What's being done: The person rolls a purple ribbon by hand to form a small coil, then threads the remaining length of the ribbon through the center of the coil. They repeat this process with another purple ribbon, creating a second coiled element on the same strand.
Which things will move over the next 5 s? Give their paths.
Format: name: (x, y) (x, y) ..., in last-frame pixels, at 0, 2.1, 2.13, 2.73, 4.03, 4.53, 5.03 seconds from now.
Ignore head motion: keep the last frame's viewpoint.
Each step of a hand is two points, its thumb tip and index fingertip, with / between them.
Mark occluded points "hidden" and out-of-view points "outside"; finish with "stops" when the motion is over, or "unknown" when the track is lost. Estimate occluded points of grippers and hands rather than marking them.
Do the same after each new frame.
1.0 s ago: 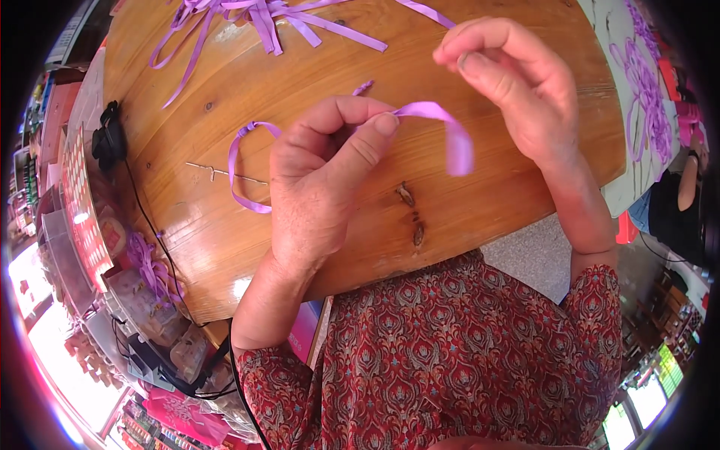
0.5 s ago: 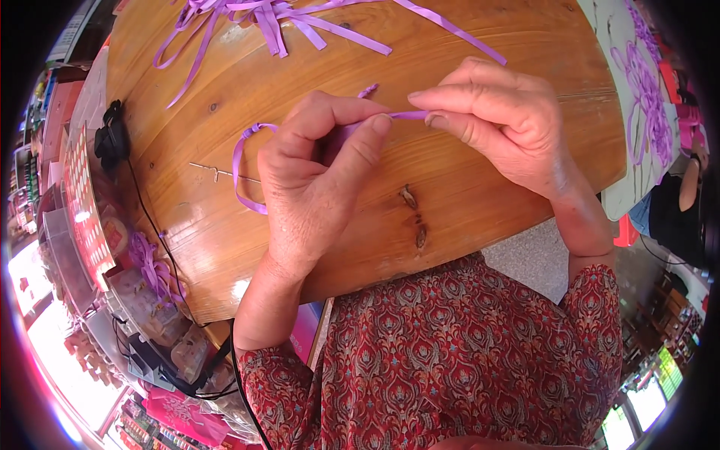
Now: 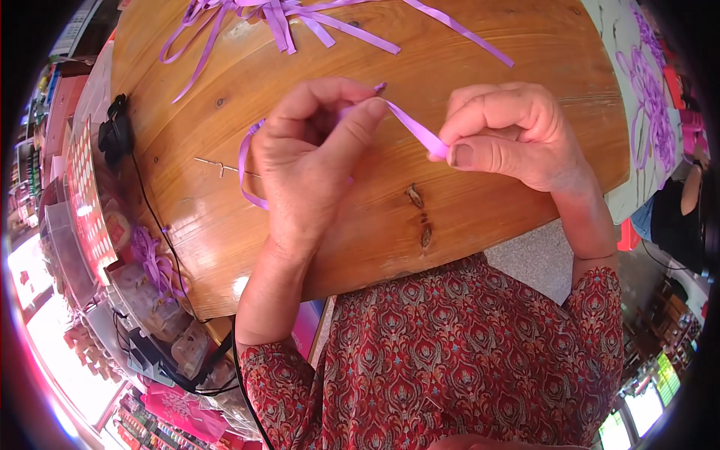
purple ribbon with clasp: (403, 118) (405, 119) (403, 120) (406, 125) (425, 128) (419, 123) (421, 132)
left hand: (377, 105)/(366, 96) (409, 130)/(410, 123) (408, 129)/(409, 122) (407, 128)/(407, 116) (415, 141)/(416, 125) (406, 130)/(414, 122) (403, 132)/(414, 126)
right hand: (457, 160)/(438, 149) (436, 121)/(416, 95) (435, 123)/(415, 98) (431, 134)/(418, 96) (449, 133)/(449, 122) (445, 130)/(440, 115) (439, 140)/(434, 119)

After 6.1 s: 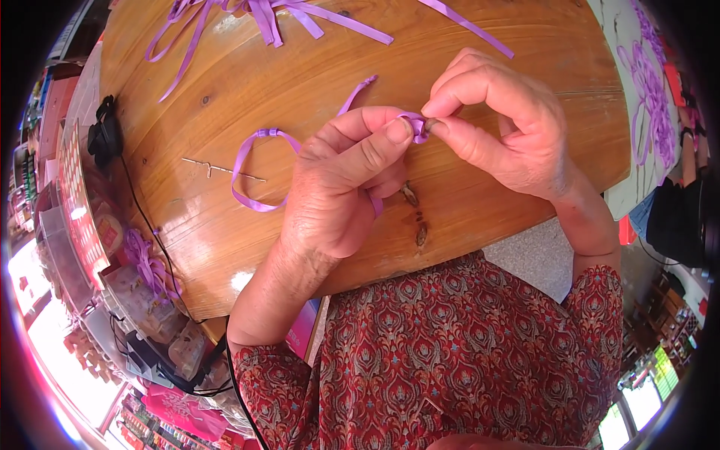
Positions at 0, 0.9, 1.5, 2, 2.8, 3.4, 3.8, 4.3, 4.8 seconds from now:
left hand: (395, 127)/(410, 122) (406, 132)/(413, 119) (398, 129)/(410, 119) (412, 143)/(411, 124) (396, 141)/(395, 128) (397, 141)/(396, 130) (390, 138)/(390, 127) (378, 129)/(373, 120) (374, 121)/(370, 115)
right hand: (442, 124)/(440, 113) (452, 116)/(455, 109) (444, 128)/(441, 117) (455, 124)/(456, 114) (453, 128)/(449, 98) (449, 134)/(445, 114) (446, 134)/(436, 94) (443, 132)/(443, 113) (436, 139)/(426, 96)

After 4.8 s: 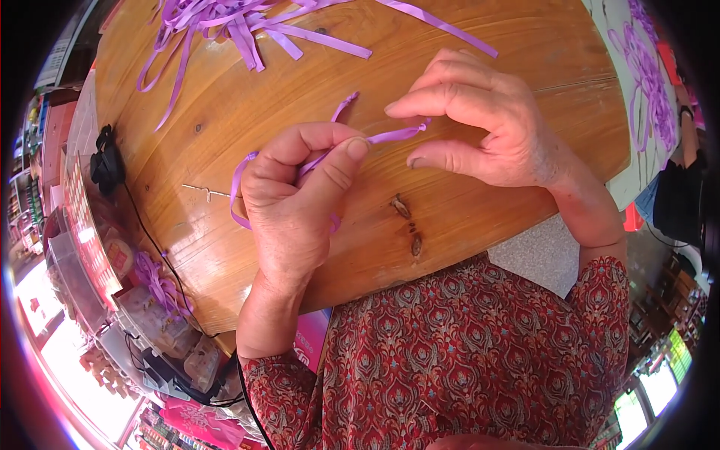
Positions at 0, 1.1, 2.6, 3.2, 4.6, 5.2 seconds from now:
purple ribbon with clasp: (385, 137) (333, 110) (352, 91) (320, 111) (353, 219) (342, 211)
left hand: (356, 140)/(352, 135) (294, 171)/(290, 152) (144, 230)/(144, 220) (140, 218)/(131, 193) (336, 232)/(341, 210) (345, 225)/(342, 211)
right hand: (421, 151)/(405, 110) (625, 9)/outside (625, 65)/(613, 50) (642, 59)/(629, 38) (368, 226)/(332, 208) (366, 226)/(344, 191)

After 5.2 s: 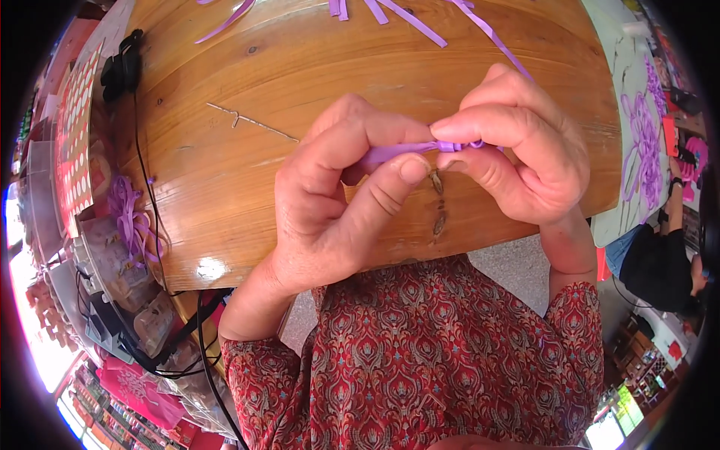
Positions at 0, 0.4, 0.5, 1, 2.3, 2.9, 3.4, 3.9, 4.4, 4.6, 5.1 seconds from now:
purple ribbon with clasp: (428, 146) (421, 129) (419, 127) (416, 122) (426, 137) (428, 145) (430, 156) (432, 142) (425, 145) (423, 153) (426, 153)
left hand: (424, 163)/(426, 148) (404, 140)/(405, 118) (403, 139)/(404, 117) (404, 136)/(401, 112) (411, 149)/(407, 132) (412, 157)/(406, 143) (417, 165)/(414, 151) (411, 161)/(415, 132) (408, 158)/(412, 134) (409, 164)/(409, 139) (406, 169)/(407, 146)
right hand: (441, 170)/(446, 124) (435, 157)/(417, 100) (441, 147)/(423, 91) (451, 139)/(453, 105) (443, 149)/(442, 127) (440, 154)/(446, 129) (447, 162)/(449, 141) (447, 152)/(448, 125) (440, 158)/(438, 130) (442, 166)/(435, 138) (444, 165)/(440, 139)

